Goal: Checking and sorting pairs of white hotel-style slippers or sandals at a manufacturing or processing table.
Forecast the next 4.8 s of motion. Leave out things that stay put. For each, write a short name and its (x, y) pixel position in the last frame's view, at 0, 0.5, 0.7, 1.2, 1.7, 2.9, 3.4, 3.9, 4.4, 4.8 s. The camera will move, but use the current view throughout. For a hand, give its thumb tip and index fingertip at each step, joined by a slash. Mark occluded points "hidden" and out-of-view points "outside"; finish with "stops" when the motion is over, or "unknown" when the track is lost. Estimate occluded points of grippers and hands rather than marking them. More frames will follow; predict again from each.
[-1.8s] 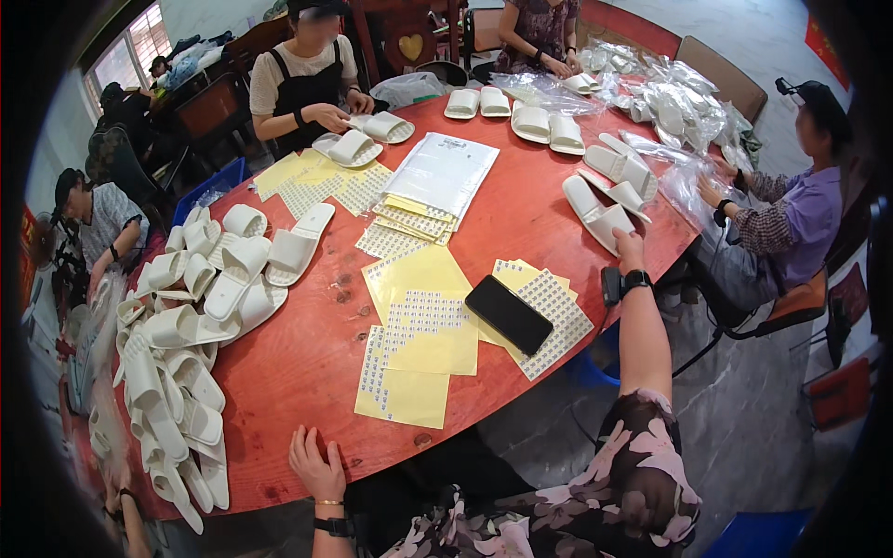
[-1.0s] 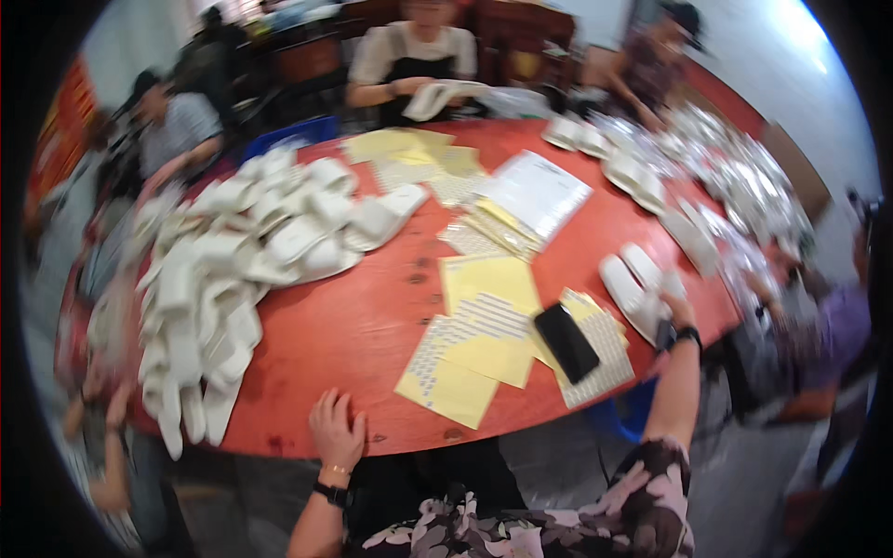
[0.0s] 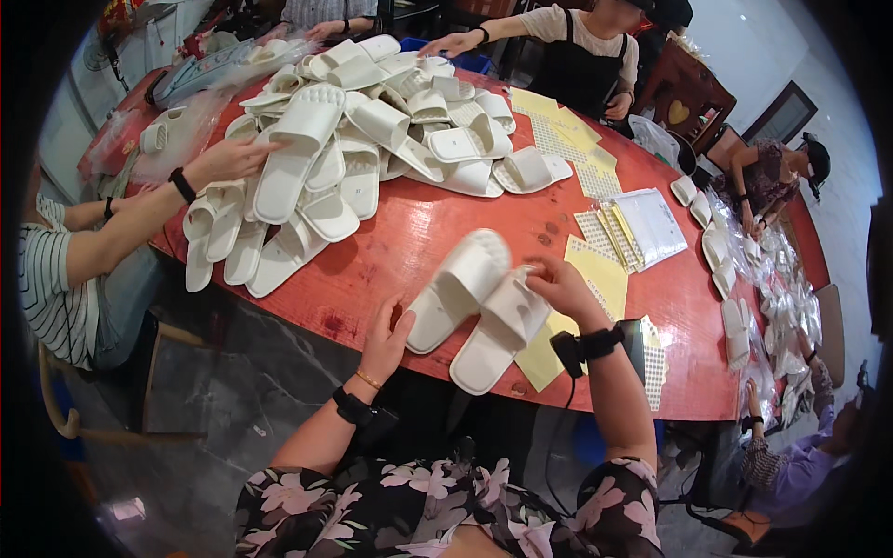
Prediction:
white slipper: (455, 290) (445, 290) (449, 287) (448, 294) (395, 258) (447, 268) (447, 283) (417, 290) (421, 293) (417, 283)
white slipper: (502, 328) (496, 317) (501, 314) (467, 333) (467, 333) (467, 333) (503, 299) (491, 301) (476, 289) (476, 289)
left hand: (411, 317)/(401, 296) (436, 336)/(428, 307) (446, 344)/(441, 318) (401, 297)/(408, 284) (404, 310)/(373, 268) (449, 323)/(439, 287) (437, 320)/(423, 285) (412, 315)/(393, 289) (431, 326)/(426, 303) (462, 343)/(460, 314)
right hand: (530, 285)/(528, 269) (514, 321)/(536, 317) (518, 320)/(535, 320) (489, 301)/(491, 288) (463, 321)/(476, 309) (487, 314)/(488, 297) (506, 334)/(521, 313) (507, 333)/(516, 310) (481, 334)/(490, 308) (532, 331)/(536, 320)

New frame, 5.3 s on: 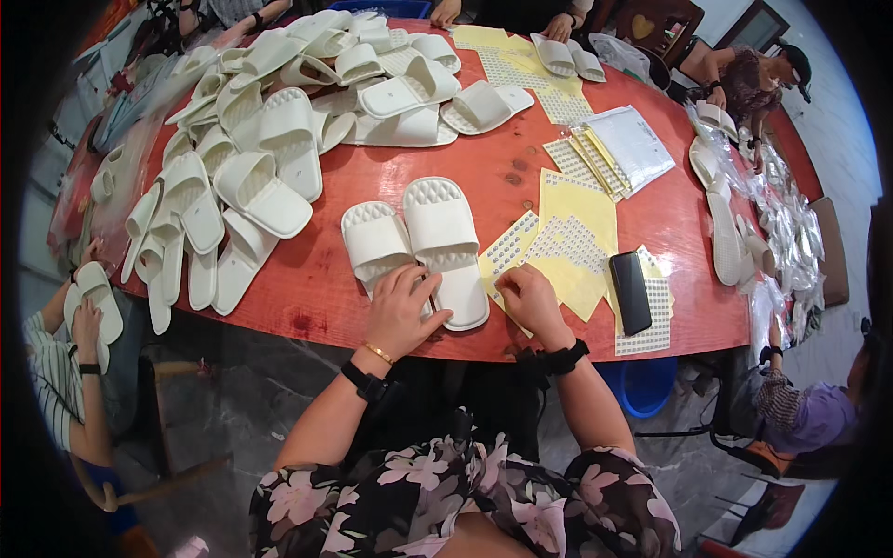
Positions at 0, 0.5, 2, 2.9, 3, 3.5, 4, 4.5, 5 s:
right hand: (505, 287)/(504, 283) (504, 295)/(505, 292) (505, 302)/(503, 292) (464, 271)/(468, 270) (467, 268)/(471, 267) (474, 263)/(476, 260) (448, 299)/(447, 296) stops

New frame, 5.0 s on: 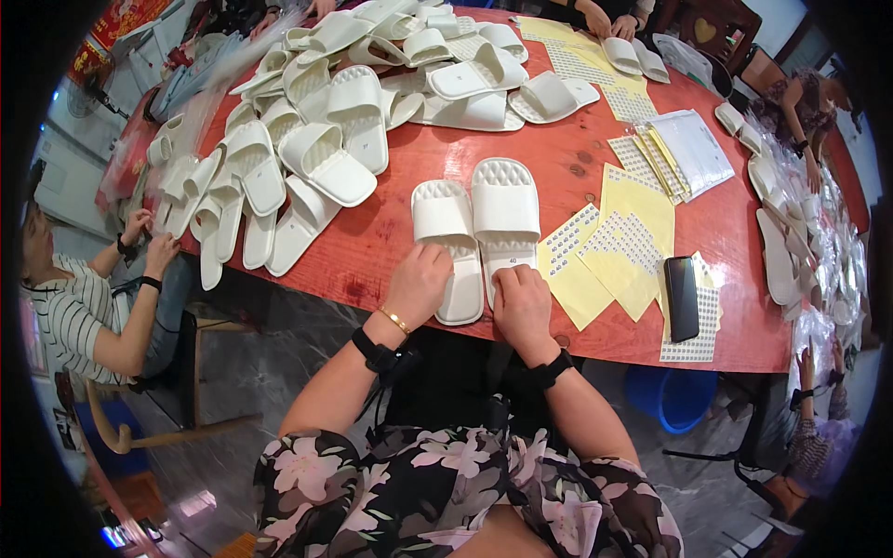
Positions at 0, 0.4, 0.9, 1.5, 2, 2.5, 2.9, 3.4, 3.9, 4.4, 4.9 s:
white slipper: (446, 246) (446, 246) (446, 246) (446, 246) (446, 246) (446, 246) (447, 233) (247, 107) hidden hidden hidden
white slipper: (505, 226) (505, 226) (505, 226) (505, 226) (505, 226) (505, 226) (510, 232) (314, 93) hidden hidden hidden
left hand: (450, 272)/(445, 267) (473, 290)/(472, 283) (507, 302)/(508, 293) (478, 288)/(477, 275) (473, 289)/(471, 278) (466, 274)/(465, 257) (515, 265)/(491, 236) (316, 117)/(291, 97) (417, 271)/(408, 243) (412, 270)/(402, 249) (404, 275)/(391, 256)
right hand: (500, 288)/(499, 281) (515, 284)/(516, 277) (536, 297)/(541, 298) (619, 277)/(629, 286) (614, 281)/(620, 284) (627, 280)/(630, 289) (629, 292)/(631, 297) (627, 291)/(629, 295) (698, 288)/(693, 289) (753, 306)/(749, 309) (769, 281)/(765, 281)

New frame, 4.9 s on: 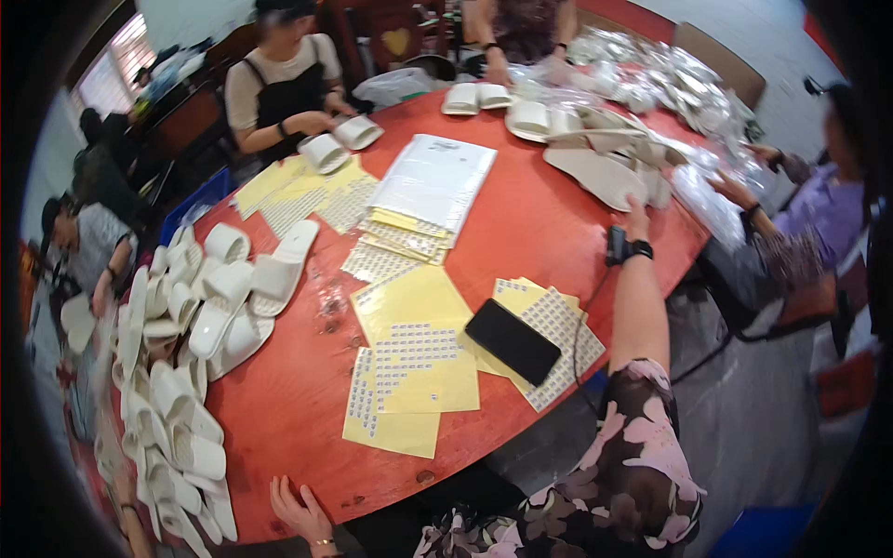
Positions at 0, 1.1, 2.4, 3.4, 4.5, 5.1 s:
white slipper: (635, 170) (488, 403) (297, 386) (326, 410) (306, 454) (303, 463)
white slipper: (596, 177) (381, 398) (364, 424) (435, 308) (378, 382) (371, 392)
left hand: (301, 489)/(284, 480) (303, 522)/(266, 499) (308, 448)/(281, 433) (320, 457)/(311, 434) (337, 478)/(293, 463) (305, 495)/(285, 482)
right hand: (627, 191)/(624, 193) (575, 270)/(525, 235) (392, 445)/(362, 417) (452, 257)/(443, 223) (378, 397)/(384, 382) (618, 500)/(608, 507)

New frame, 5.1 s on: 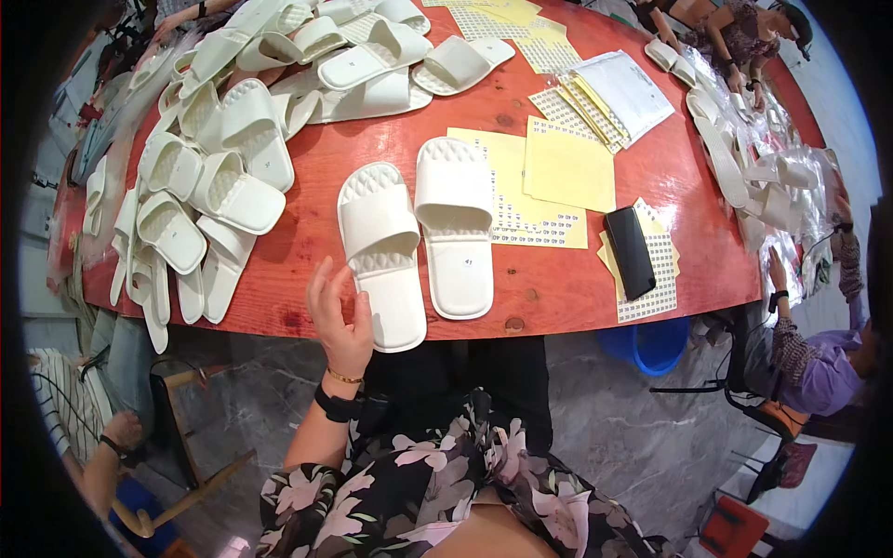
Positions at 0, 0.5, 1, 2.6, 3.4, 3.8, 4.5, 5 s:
white slipper: (382, 254) (382, 254) (377, 239) (351, 230) stops
left hand: (358, 296)/(345, 270) (342, 295)/(331, 270) (427, 321)/(425, 284) (454, 305)/(435, 260) unknown
right hand: (581, 448)/(568, 450) (545, 465)/(540, 468) (581, 429)/(578, 435) (466, 268)/(466, 260) (468, 268)/(467, 260) (464, 259)/(469, 255) (457, 249)/(462, 246) (454, 241)/(459, 235)

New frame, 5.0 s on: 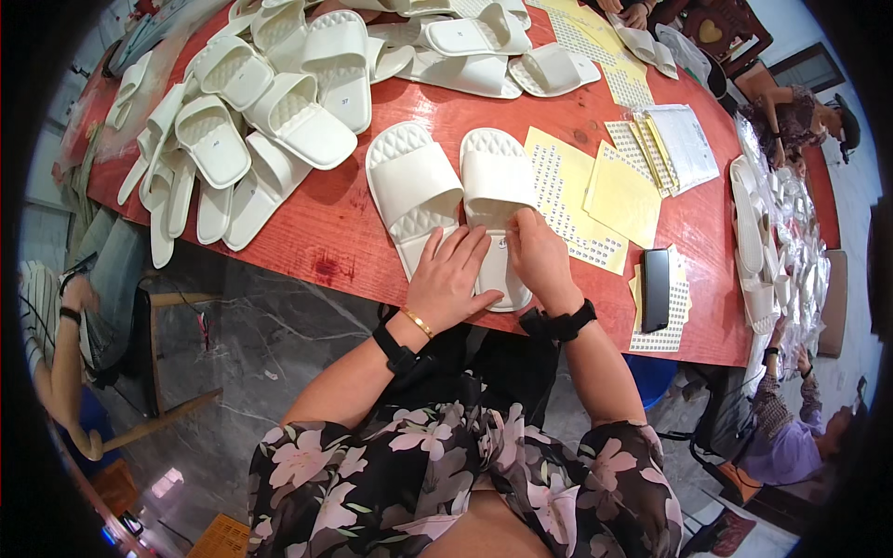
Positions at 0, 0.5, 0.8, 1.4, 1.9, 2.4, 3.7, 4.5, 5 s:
white slipper: (414, 193) (414, 193) (415, 191) (408, 129) (282, 35) stops
white slipper: (497, 209) (497, 209) (497, 213) (473, 188) (361, 37) stops
white slipper: hidden hidden hidden hidden (771, 301) (771, 301) (780, 300) (510, 209) (513, 227)
white slipper: hidden hidden hidden hidden (790, 296) (790, 296) (818, 308) (581, 226) (565, 254)
left hand: (497, 293)/(485, 239) (496, 293)/(485, 239) (489, 272)/(477, 232) (484, 192)/(442, 157) (411, 137)/(397, 99) (424, 232)/(413, 201) (432, 235)/(418, 205) (413, 244)/(379, 195) (495, 209)/(484, 146)
right hand: (510, 233)/(517, 230) (510, 239)/(518, 233) (532, 258)/(536, 253) (546, 269)/(547, 266) (539, 266)/(541, 261) (711, 283)/(708, 280) (806, 329)/(803, 324) (649, 176)/(625, 177) (611, 197)/(591, 201)

